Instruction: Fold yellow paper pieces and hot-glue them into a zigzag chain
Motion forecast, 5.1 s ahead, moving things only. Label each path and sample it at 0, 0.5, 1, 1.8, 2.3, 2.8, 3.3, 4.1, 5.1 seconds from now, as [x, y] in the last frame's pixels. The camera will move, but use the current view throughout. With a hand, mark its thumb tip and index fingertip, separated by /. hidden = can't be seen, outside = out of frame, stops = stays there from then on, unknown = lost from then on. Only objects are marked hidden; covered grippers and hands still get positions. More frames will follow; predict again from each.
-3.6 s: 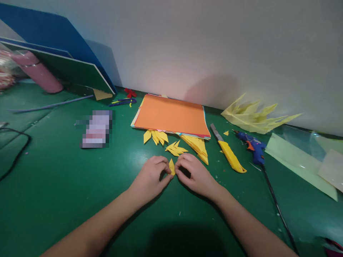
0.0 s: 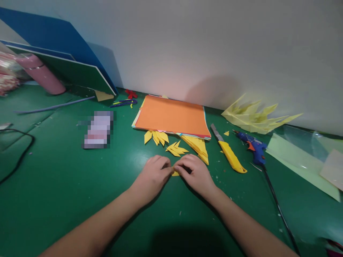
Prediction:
left hand: [171, 171]/[174, 172] [170, 176]/[174, 175] [167, 177]/[173, 177] [166, 178]/[174, 177] [166, 177]/[174, 177] [166, 177]/[174, 177] [164, 175]/[171, 177] [166, 172]/[170, 173] [173, 168]/[169, 171]
right hand: [174, 165]/[174, 171] [176, 166]/[174, 169] [176, 165]/[175, 170] [176, 167]/[174, 170] [176, 170]/[174, 174] [176, 170]/[174, 174] [179, 170]/[176, 174] [178, 167]/[173, 171] [174, 172]/[174, 175]

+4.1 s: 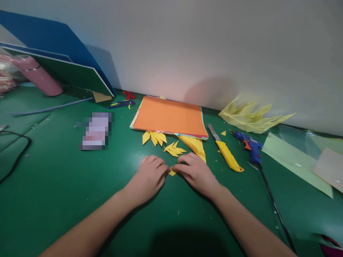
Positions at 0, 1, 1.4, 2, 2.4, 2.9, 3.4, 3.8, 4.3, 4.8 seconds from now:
small folded yellow paper piece: [172, 172] [173, 168] [172, 168] [172, 168] [172, 168] [174, 169] [174, 164] [173, 166] [173, 170] [173, 171]
left hand: [165, 172]/[169, 173] [171, 168]/[168, 171] [169, 168]/[168, 171] [167, 168]/[167, 171] [167, 169]/[167, 171] [168, 169]/[169, 167] [171, 167]/[171, 166] [171, 166]/[170, 169] [172, 166]/[171, 169] [171, 170]/[168, 171]
right hand: [176, 167]/[171, 171] [172, 172]/[172, 175] [173, 170]/[174, 173] [176, 169]/[178, 173] [177, 169]/[178, 172] [177, 170]/[173, 170] [174, 165]/[176, 168] [173, 168]/[176, 170] stops

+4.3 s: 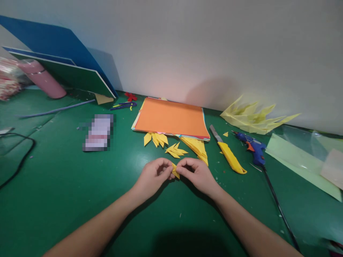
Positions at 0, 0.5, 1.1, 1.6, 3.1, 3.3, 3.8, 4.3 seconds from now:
left hand: [173, 168]/[173, 170] [173, 171]/[170, 172] [173, 172]/[171, 177] [177, 166]/[172, 172] [171, 174]/[176, 175] [169, 175]/[177, 173] [169, 176]/[177, 175] [168, 179]/[176, 177]
right hand: [175, 168]/[177, 173] [175, 170]/[176, 174] [176, 172]/[177, 177] [173, 170]/[178, 175] [179, 163]/[175, 164] [177, 165]/[176, 168] stops

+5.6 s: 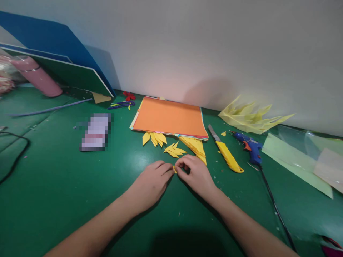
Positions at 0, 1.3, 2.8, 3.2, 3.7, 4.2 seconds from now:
left hand: [168, 178]/[176, 175] [169, 176]/[175, 174] [170, 165]/[169, 168] [170, 165]/[168, 169] [170, 170]/[168, 173] [169, 169]/[168, 174]
right hand: [177, 166]/[176, 170] [175, 169]/[174, 173] [175, 169]/[176, 176] [175, 168]/[177, 176] [177, 169]/[175, 174] [182, 171]/[181, 177]

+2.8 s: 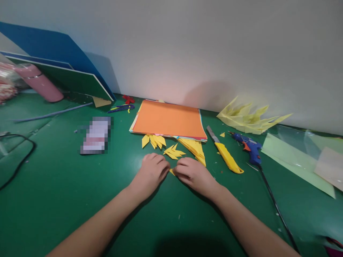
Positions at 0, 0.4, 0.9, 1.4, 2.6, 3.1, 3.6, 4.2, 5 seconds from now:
right hand: [174, 171]/[176, 177] [175, 170]/[177, 178] [176, 171]/[175, 176] [181, 173]/[181, 179] [173, 171]/[173, 177] [174, 172]/[174, 175] [172, 169]/[173, 174] [173, 169]/[172, 172] [182, 168]/[173, 168]

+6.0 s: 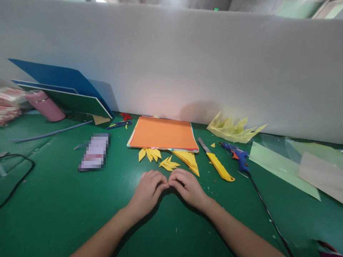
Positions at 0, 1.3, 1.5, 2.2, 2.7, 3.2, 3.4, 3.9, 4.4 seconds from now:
stack of folded yellow paper triangles: [188, 160] [188, 160] [183, 157] [183, 157] [182, 155] [180, 158] [182, 159] [197, 174] [159, 214]
left hand: [166, 183]/[165, 189] [175, 190]/[178, 169] [182, 199]/[181, 175] [181, 194]/[177, 170] [179, 191]/[177, 172] [179, 191]/[178, 172] [180, 192]/[178, 172] [176, 184]/[177, 176] [144, 178]/[151, 178]
right hand: [169, 179]/[170, 188] [178, 159]/[171, 156] [184, 163]/[184, 153] [194, 163]/[186, 155] [198, 160]/[189, 153] [194, 164]/[182, 154] [198, 166]/[185, 155] [220, 186]/[203, 170] [183, 211]/[166, 200]

